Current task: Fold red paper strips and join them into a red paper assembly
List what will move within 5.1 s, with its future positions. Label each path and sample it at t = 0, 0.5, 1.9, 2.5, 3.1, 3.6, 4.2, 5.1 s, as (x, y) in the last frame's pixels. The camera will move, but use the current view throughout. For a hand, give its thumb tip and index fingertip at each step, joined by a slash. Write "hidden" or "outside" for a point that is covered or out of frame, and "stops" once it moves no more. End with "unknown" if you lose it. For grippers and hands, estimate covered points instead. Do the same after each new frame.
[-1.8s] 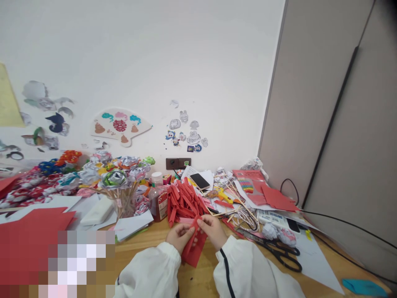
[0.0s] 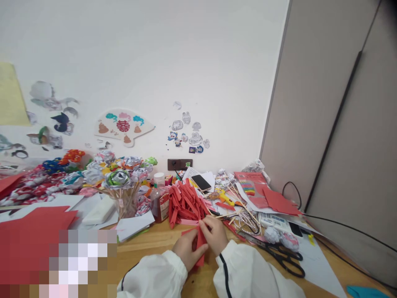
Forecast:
red paper strip: (201, 239) (199, 236) (198, 236) (196, 240) (194, 243) (194, 244) stops
left hand: (206, 242)/(202, 242) (202, 239)/(203, 226) (195, 229)/(198, 226) (195, 231)/(197, 227) (196, 229)/(198, 226) (194, 227)/(197, 232) (197, 232)/(199, 232) (197, 230)/(197, 230)
right hand: (203, 220)/(204, 231) (202, 219)/(196, 220) (201, 222)/(198, 227) (198, 228)/(197, 227) (202, 221)/(197, 223) (198, 228)/(198, 227) (198, 230)/(199, 228) (200, 230)/(202, 237)

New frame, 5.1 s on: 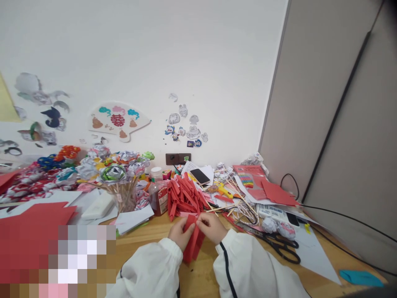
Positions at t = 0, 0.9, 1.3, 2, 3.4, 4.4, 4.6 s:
red paper strip: (193, 238) (196, 244) (200, 246) (197, 253) (201, 255) (198, 236) (202, 232)
left hand: (195, 222)/(196, 223) (196, 224)/(193, 225) (196, 222)/(192, 228) (197, 227)/(191, 231) (198, 234)/(191, 236) (193, 219)/(188, 224) (197, 224)/(191, 225)
right hand: (198, 222)/(200, 229) (200, 224)/(201, 230) (200, 228)/(202, 233) (198, 229)/(201, 235) (197, 232)/(199, 237) (199, 224)/(198, 227) (200, 221)/(200, 223)

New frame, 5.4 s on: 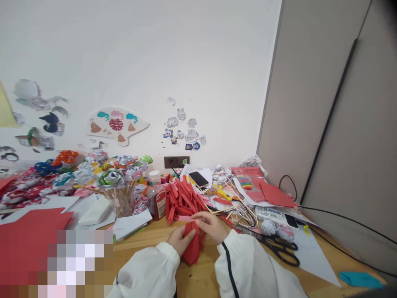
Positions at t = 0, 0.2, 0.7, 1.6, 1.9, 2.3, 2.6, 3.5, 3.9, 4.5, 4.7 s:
red paper strip: (192, 240) (192, 240) (189, 243) (190, 245) (191, 246) (193, 248) (193, 252) (200, 251) (201, 253) (203, 257) (203, 252)
left hand: (199, 230)/(199, 232) (196, 228)/(199, 230) (194, 226)/(195, 234) (194, 227)/(197, 228) (191, 220)/(196, 229) unknown
right hand: (198, 222)/(193, 219) (199, 219)/(194, 222) (195, 229)/(196, 226) (196, 225)/(197, 232) (198, 229)/(199, 233) (198, 231)/(200, 236) (198, 233)/(199, 238) (198, 233)/(199, 239) (196, 236)/(198, 241) stops

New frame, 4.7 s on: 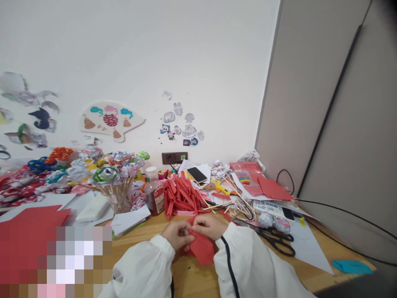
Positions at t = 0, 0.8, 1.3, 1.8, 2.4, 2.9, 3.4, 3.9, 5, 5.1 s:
red paper strip: (201, 246) (189, 217) (192, 218) (193, 220) (192, 220) (193, 227) (195, 230) (195, 222) (188, 216) (188, 217)
left hand: (197, 237)/(192, 236) (187, 218)/(182, 218) (188, 217)/(186, 224) (187, 217)/(189, 217) (184, 213)/(189, 210) (192, 220)/(192, 219) (193, 221)/(189, 227) (189, 218)/(185, 225) (190, 217)/(184, 215) (189, 217)/(182, 215)
right hand: (192, 229)/(196, 233) (198, 219)/(196, 218) (201, 211)/(199, 215) (200, 216)/(198, 214) (201, 213)/(198, 213) (195, 222)/(193, 221) (194, 224)/(193, 226) (202, 213)/(203, 218) (195, 218)/(194, 214) (196, 218)/(194, 213)

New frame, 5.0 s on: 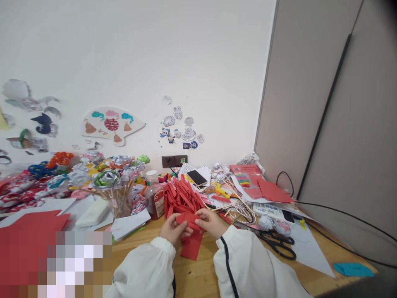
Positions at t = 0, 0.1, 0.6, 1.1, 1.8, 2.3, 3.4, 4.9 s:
red paper strip: (188, 220) (188, 221) (191, 219) (191, 221) (191, 229) (193, 224) stops
left hand: (190, 221)/(184, 219) (189, 221)/(183, 218) (186, 218)/(183, 217) (185, 217)/(183, 218) (193, 226)/(190, 225) (188, 223)/(183, 223) (188, 224)/(190, 219) (189, 223)/(185, 226)
right hand: (195, 222)/(194, 218) (196, 222)/(194, 217) (199, 218)/(197, 213) (200, 217)/(196, 217) (194, 229)/(192, 234) (201, 223)/(196, 225) (198, 222)/(193, 220) (200, 219)/(200, 225)

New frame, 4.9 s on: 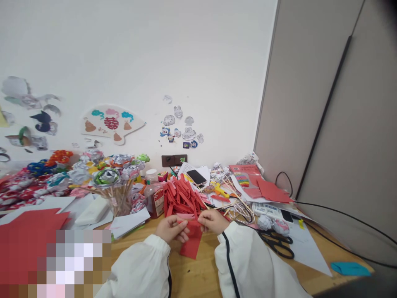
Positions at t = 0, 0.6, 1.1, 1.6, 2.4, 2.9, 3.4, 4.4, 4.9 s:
red paper strip: (191, 221) (189, 219) (196, 209) hidden hidden hidden hidden hidden hidden
red paper strip: (191, 243) (191, 243) (191, 243) (194, 237) (191, 224) (191, 224) (192, 224) (195, 225) (195, 221)
left hand: (189, 222)/(185, 225) (183, 214)/(183, 219) (183, 214)/(180, 225) (189, 242)/(195, 227) (191, 231)/(191, 217) (190, 224)/(192, 217) (191, 227)/(192, 220) (194, 226)/(191, 234) (197, 233)/(192, 234)
right hand: (199, 219)/(200, 224) (199, 218)/(201, 225) (207, 207)/(209, 215) (205, 214)/(204, 215) (200, 216)/(196, 207) (199, 219)/(200, 218) (198, 217)/(199, 210) (197, 220)/(197, 221) (195, 223)/(196, 227)

